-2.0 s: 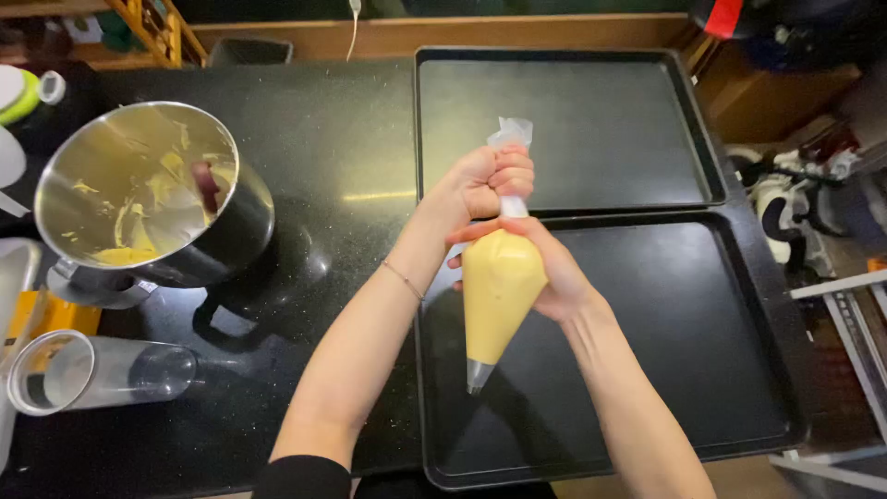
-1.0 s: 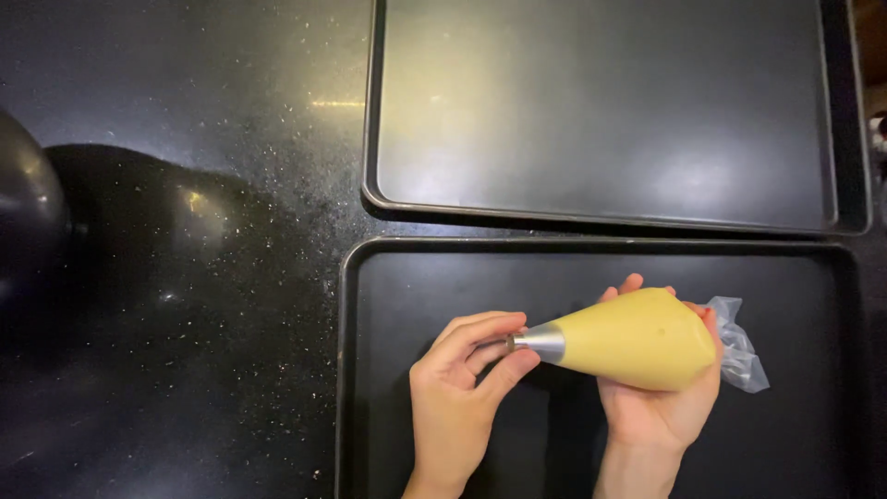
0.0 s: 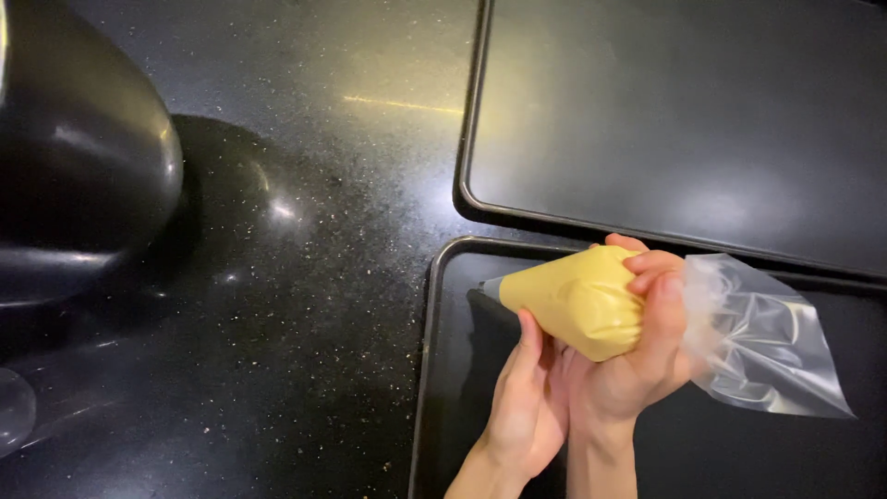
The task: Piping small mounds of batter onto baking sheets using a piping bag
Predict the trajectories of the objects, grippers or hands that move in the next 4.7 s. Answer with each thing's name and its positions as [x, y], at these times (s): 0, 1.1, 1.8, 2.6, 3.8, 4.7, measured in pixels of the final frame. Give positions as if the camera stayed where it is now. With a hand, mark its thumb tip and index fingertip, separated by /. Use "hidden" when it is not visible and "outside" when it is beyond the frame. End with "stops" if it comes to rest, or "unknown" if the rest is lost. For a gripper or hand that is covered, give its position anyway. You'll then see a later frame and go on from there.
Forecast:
piping bag of yellow batter: [589, 301] [573, 304] [573, 296] [617, 284] [558, 280] [544, 259]
left hand: [520, 311]/[579, 286] [511, 308]/[580, 285] [509, 312]/[564, 293] [538, 317]/[589, 282] [505, 312]/[560, 286] [519, 328]/[567, 302]
right hand: [669, 290]/[633, 304] [661, 296]/[613, 315] [656, 276]/[612, 297] [740, 274]/[691, 268] [633, 242]/[593, 279] [610, 208]/[576, 245]

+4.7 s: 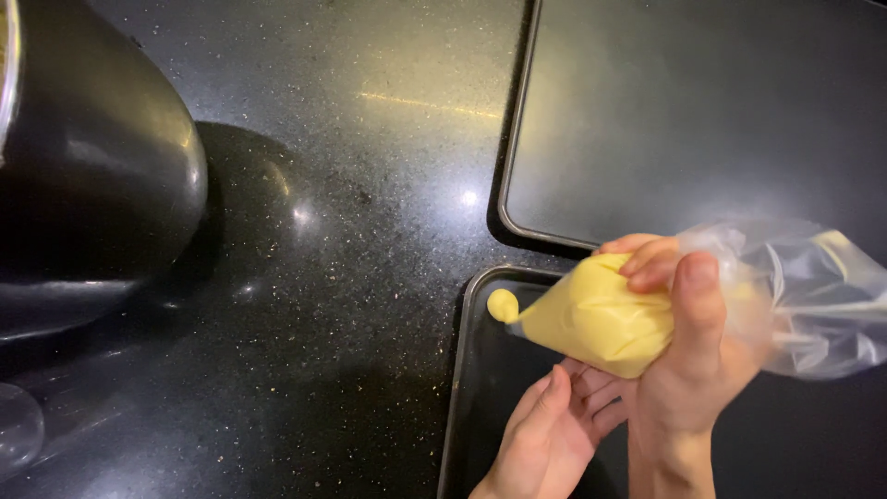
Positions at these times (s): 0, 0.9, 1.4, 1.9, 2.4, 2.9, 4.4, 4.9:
piping bag of yellow batter: [610, 312] [737, 325] [754, 386] [703, 362] [714, 370] [720, 362] [801, 388] [805, 385]
left hand: [562, 371]/[613, 342] [617, 429]/[635, 346] [648, 377]/[692, 361] [620, 359]/[671, 353] [627, 363]/[677, 358] [622, 359]/[675, 348] [713, 385]/[755, 379] [716, 382]/[757, 376]
right hand: [700, 265]/[646, 296] outside/[882, 304] outside/[854, 410] [852, 373]/[775, 385] outside/[800, 402] outside/[802, 385] outside outside

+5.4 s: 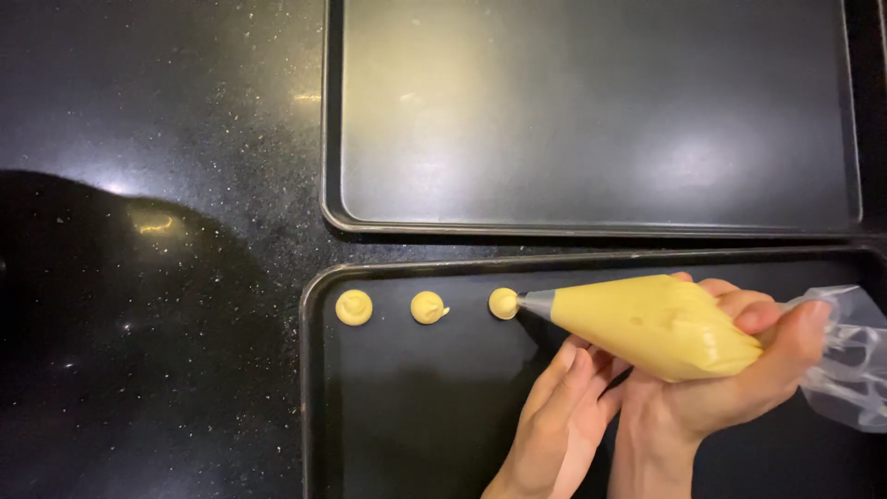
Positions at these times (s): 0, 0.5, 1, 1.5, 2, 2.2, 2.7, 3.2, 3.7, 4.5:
piping bag of yellow batter: [658, 324] [760, 346] [734, 341] [737, 339] [753, 316] [782, 322] [808, 331] [818, 339] [826, 324] [877, 337]
left hand: [587, 353]/[616, 311] [656, 343]/[697, 316] [647, 332]/[697, 321] [648, 336]/[689, 320] [675, 327]/[698, 303] [693, 329]/[714, 303] [715, 322]/[756, 318] [720, 327]/[756, 322] [732, 325]/[750, 307] [782, 330]/[808, 317]
right hand: [819, 313]/[740, 337] outside/[870, 374] outside/[823, 372] outside/[831, 373] outside/[845, 326] outside/[886, 333] outside outside outside outside

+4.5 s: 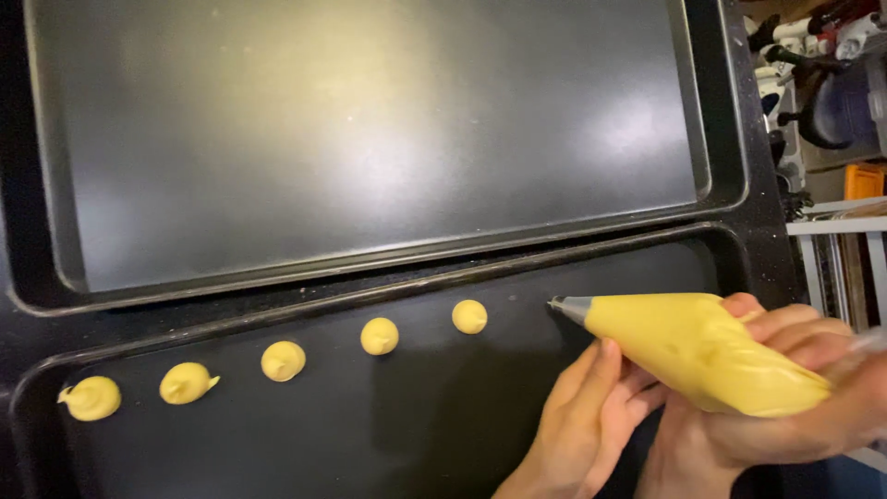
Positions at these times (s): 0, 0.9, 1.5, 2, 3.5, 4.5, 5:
piping bag of yellow batter: [700, 348] [701, 343] [745, 339] [770, 337] [849, 332] [833, 332] [853, 298]
left hand: [610, 347]/[646, 322] [609, 339]/[644, 316] [656, 339]/[680, 307] [675, 327]/[714, 314] [776, 325]/[786, 297] [762, 317]/[800, 313] [777, 308]/[786, 288]
right hand: [880, 366]/[795, 377] outside/[806, 371] outside/[848, 363] outside/[877, 359] outside outside outside

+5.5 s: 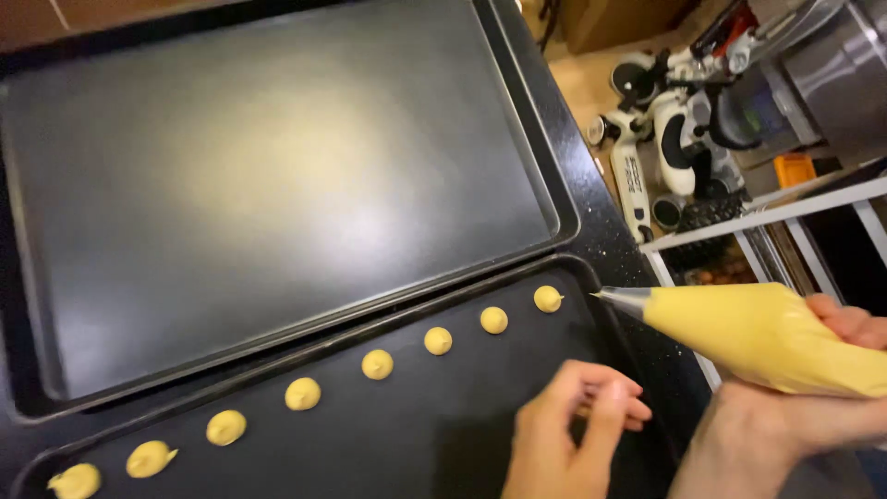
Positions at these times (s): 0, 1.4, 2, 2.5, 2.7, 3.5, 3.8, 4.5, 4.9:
piping bag of yellow batter: [755, 333] outside outside outside outside outside outside outside outside
left hand: [620, 383]/[632, 395] outside outside outside outside outside outside outside outside
right hand: outside/[854, 361] outside outside outside outside outside outside outside outside

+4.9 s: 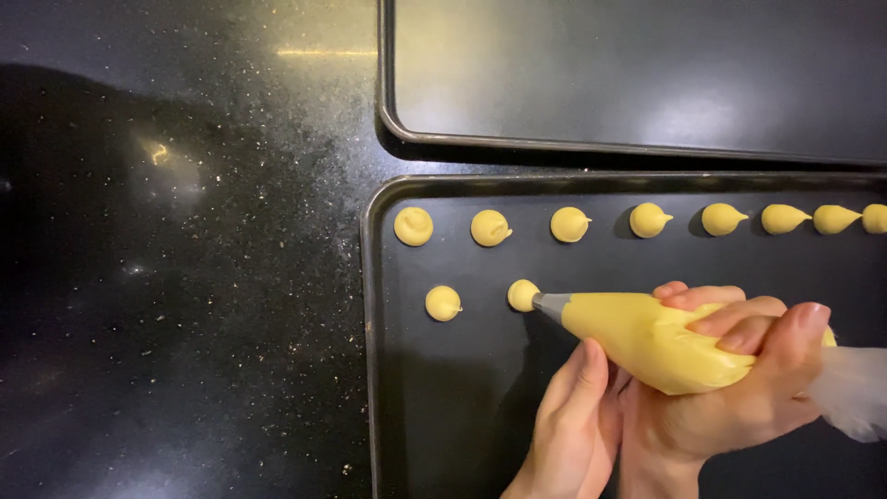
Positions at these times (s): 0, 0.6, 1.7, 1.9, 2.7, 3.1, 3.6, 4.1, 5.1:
piping bag of yellow batter: [661, 338] [672, 320] [755, 336] [764, 338] [775, 315] [876, 331] [835, 318] [857, 327] outside
left hand: [591, 339]/[644, 308] [605, 346]/[633, 294] [686, 333]/[727, 308] [693, 337]/[732, 312] [724, 341]/[736, 293] [812, 358]/[791, 300] [765, 319]/[799, 297] [787, 326]/[823, 307] outside
right hand: [818, 320]/[731, 366] [839, 284]/[755, 332] outside/[830, 366] outside/[850, 377] outside/[847, 313] outside outside outside outside

